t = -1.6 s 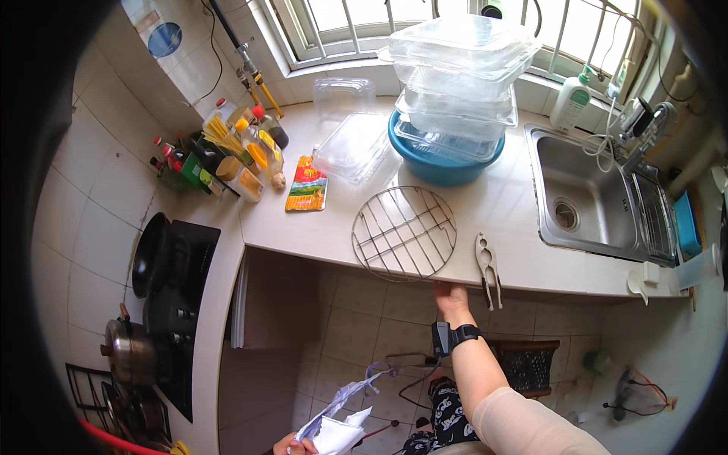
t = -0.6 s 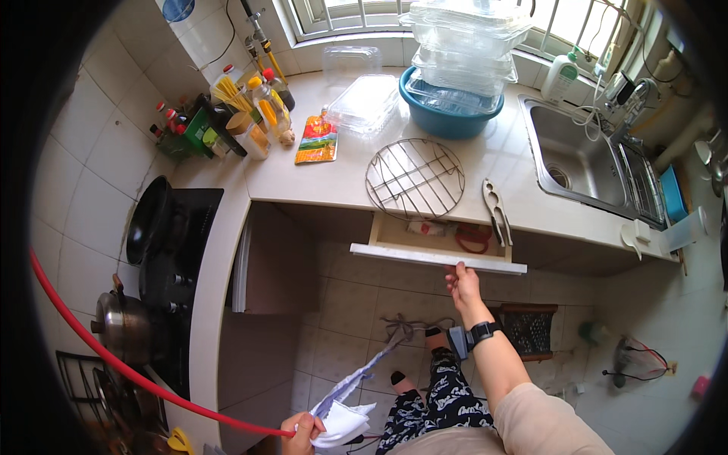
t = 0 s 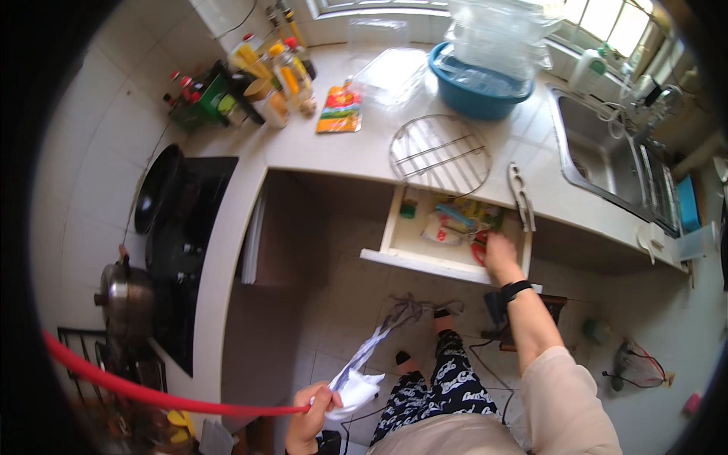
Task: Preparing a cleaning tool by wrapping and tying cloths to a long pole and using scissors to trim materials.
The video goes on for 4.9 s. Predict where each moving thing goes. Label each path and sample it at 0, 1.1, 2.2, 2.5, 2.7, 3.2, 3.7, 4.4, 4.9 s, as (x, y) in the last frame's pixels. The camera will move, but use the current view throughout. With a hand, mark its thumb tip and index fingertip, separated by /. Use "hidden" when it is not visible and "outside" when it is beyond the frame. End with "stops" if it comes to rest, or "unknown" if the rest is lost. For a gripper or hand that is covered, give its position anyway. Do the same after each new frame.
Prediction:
long red pole with black ends: (227, 409) (258, 372) (283, 377) (274, 358) (270, 363) (272, 395) (269, 398) outside outside
white cloth: (356, 392) (351, 425) (370, 412) (373, 404) (363, 404) (379, 403) (369, 394) outside outside
long purple cloth strip: (387, 324) (388, 370) (406, 360) (418, 352) (401, 351) (423, 332) (402, 331) (410, 393) outside
short purple cloth strip: hidden hidden hidden hidden hidden hidden hidden (382, 402) (405, 410)
red-handled scissors: (480, 245) (382, 413) (401, 417) (434, 398) (442, 352) (476, 238) (482, 239) hidden hidden
left hand: (327, 385)/(338, 403) (331, 401)/(344, 411) (355, 392)/(355, 409) (345, 381)/(346, 400) (337, 383)/(333, 402) (348, 392)/(348, 409) (333, 383)/(341, 404) outside outside
right hand: (483, 247)/(490, 237) (397, 400)/(387, 429) (438, 393)/(410, 435) (471, 377)/(445, 417) (450, 355)/(455, 352) (477, 243)/(480, 229) (476, 272)/(466, 275) (430, 368)/(427, 364) outside

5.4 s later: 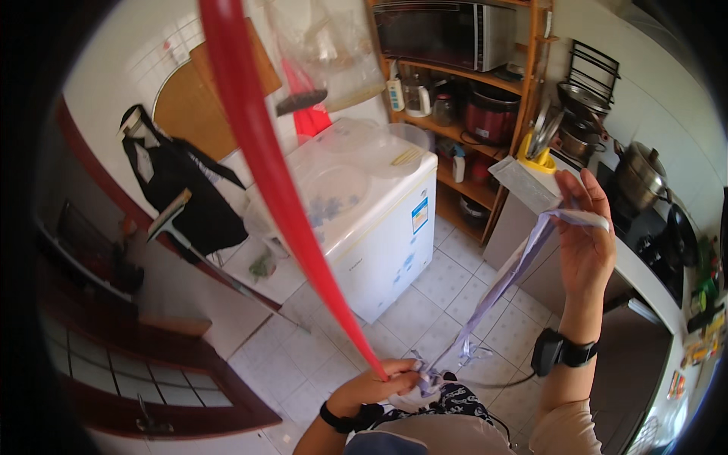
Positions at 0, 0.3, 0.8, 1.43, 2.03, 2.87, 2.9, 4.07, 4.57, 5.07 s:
long red pole with black ends: (347, 324) (302, 352) (254, 387) (173, 401) (145, 365) (128, 336) (127, 335) (119, 335) (126, 345) (131, 344)
white cloth: (409, 398) (396, 384) (348, 411) (214, 418) (177, 371) (146, 325) (145, 324) (140, 324) (144, 332) (146, 328)
long purple cloth strip: (518, 262) (421, 343) (361, 380) (318, 356) (272, 352) (240, 284) (239, 283) (279, 299) (267, 327) (249, 292)
short purple cloth strip: (469, 353) (281, 348) stops
left hand: (418, 376)/(426, 377) (386, 362)/(392, 362) (311, 393)/(316, 389) (197, 400)/(203, 401) (162, 355)/(167, 357) (137, 318)/(142, 315) (137, 317)/(142, 313) (129, 321)/(133, 316) (137, 330)/(140, 326) (140, 327)/(144, 324)
right hand: (597, 215)/(579, 177) (467, 308)/(465, 290) (355, 375)/(346, 363) (207, 359)/(197, 354) (172, 324)/(170, 315) (147, 274)/(148, 275) (144, 275)/(145, 276) (181, 279)/(181, 279) (191, 306)/(191, 311) (166, 270)/(167, 271)

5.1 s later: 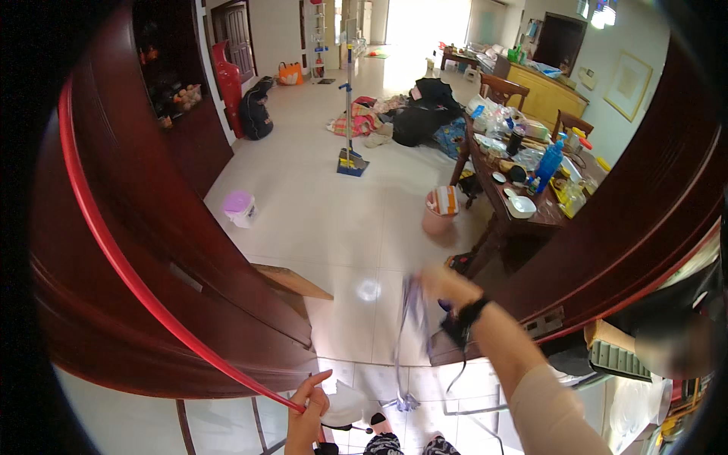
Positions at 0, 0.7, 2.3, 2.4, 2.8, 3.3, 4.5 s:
long red pole with black ends: (256, 388) (250, 387) hidden (332, 413) (339, 361) (276, 194) (295, 237)
white cloth: (345, 404) (331, 389) hidden (283, 397) (320, 361) (375, 243) hidden
long purple cloth strip: (414, 313) (384, 151) (372, 250) stops
short purple cloth strip: (404, 403) (404, 403) (404, 403) (411, 396) (394, 327) (347, 215) (258, 207)
right hand: (415, 269)/(413, 271) (414, 331)/(409, 334) (417, 408)/(416, 410) (417, 398)/(417, 400) (400, 332)/(395, 325) (407, 181)/(388, 173) (373, 284)/(374, 283)

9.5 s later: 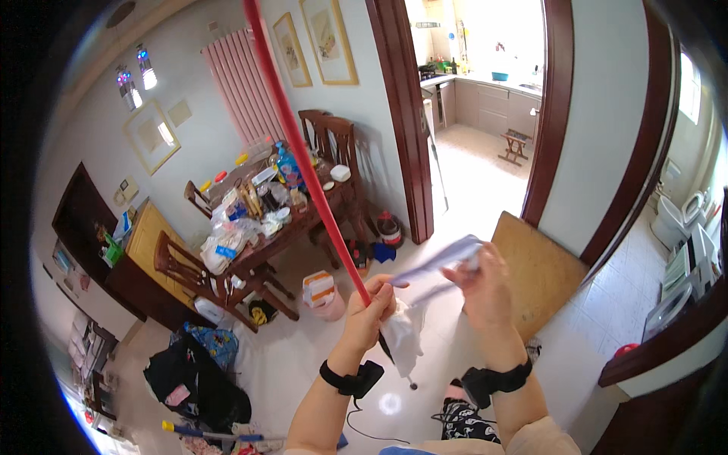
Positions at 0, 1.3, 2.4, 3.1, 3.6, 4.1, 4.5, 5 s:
long red pole with black ends: (353, 273) (460, 88) (462, 72) (487, 65) (506, 64) (523, 79) (518, 99) (520, 108)
white cloth: (403, 339) (465, 136) (489, 100) (500, 85) (518, 66) (530, 44) (527, 49) (524, 54)
short purple cloth strip: (441, 262) hidden hidden hidden (507, 75) (524, 59) stops
left hand: (391, 284)/(402, 280) (462, 111)/(467, 123) (469, 94)/(479, 103) (484, 80)/(491, 89) (488, 83)/(492, 92) (498, 89)/(497, 95) (495, 102)/(492, 106) (491, 111)/(490, 111)
right hand: (480, 252)/(473, 248) (469, 132)/(466, 135) (496, 93)/(488, 94) (508, 81)/(505, 81) (529, 59)/(523, 60) (533, 34)/(533, 34) (527, 38)/(528, 40) (526, 44)/(531, 48)

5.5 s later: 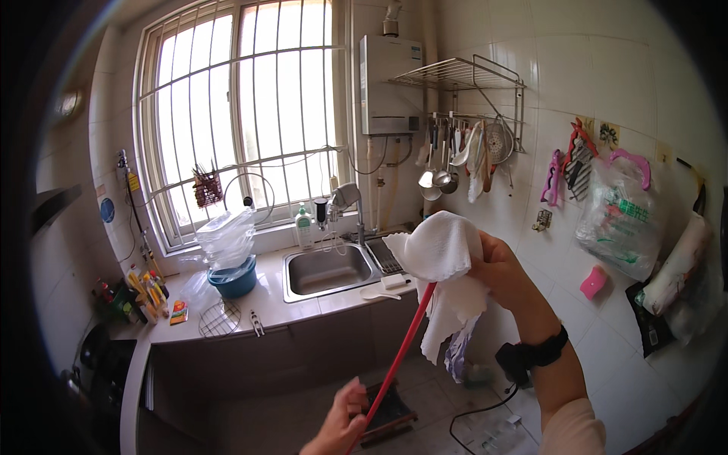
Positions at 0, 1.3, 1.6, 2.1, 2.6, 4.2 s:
long red pole with black ends: (387, 384) (395, 415) (393, 419) (376, 381) (363, 417) (340, 392)
white cloth: (444, 262) (472, 282) (486, 274) (553, 234) (489, 248) (473, 301)
short purple cloth strip: (458, 350) (489, 352) (538, 322) (573, 318) (549, 236) (541, 353)
left hand: (361, 414)/(357, 381) (451, 331)/(448, 277) (448, 316)/(446, 284) (421, 296)/(432, 276) (444, 296)/(405, 251) (395, 288)/(396, 278)
right hand: (462, 257)/(449, 235) (505, 247)/(493, 233) (526, 211)/(515, 205) (566, 157)/(558, 150) (506, 181)/(499, 170) (547, 257)/(530, 247)

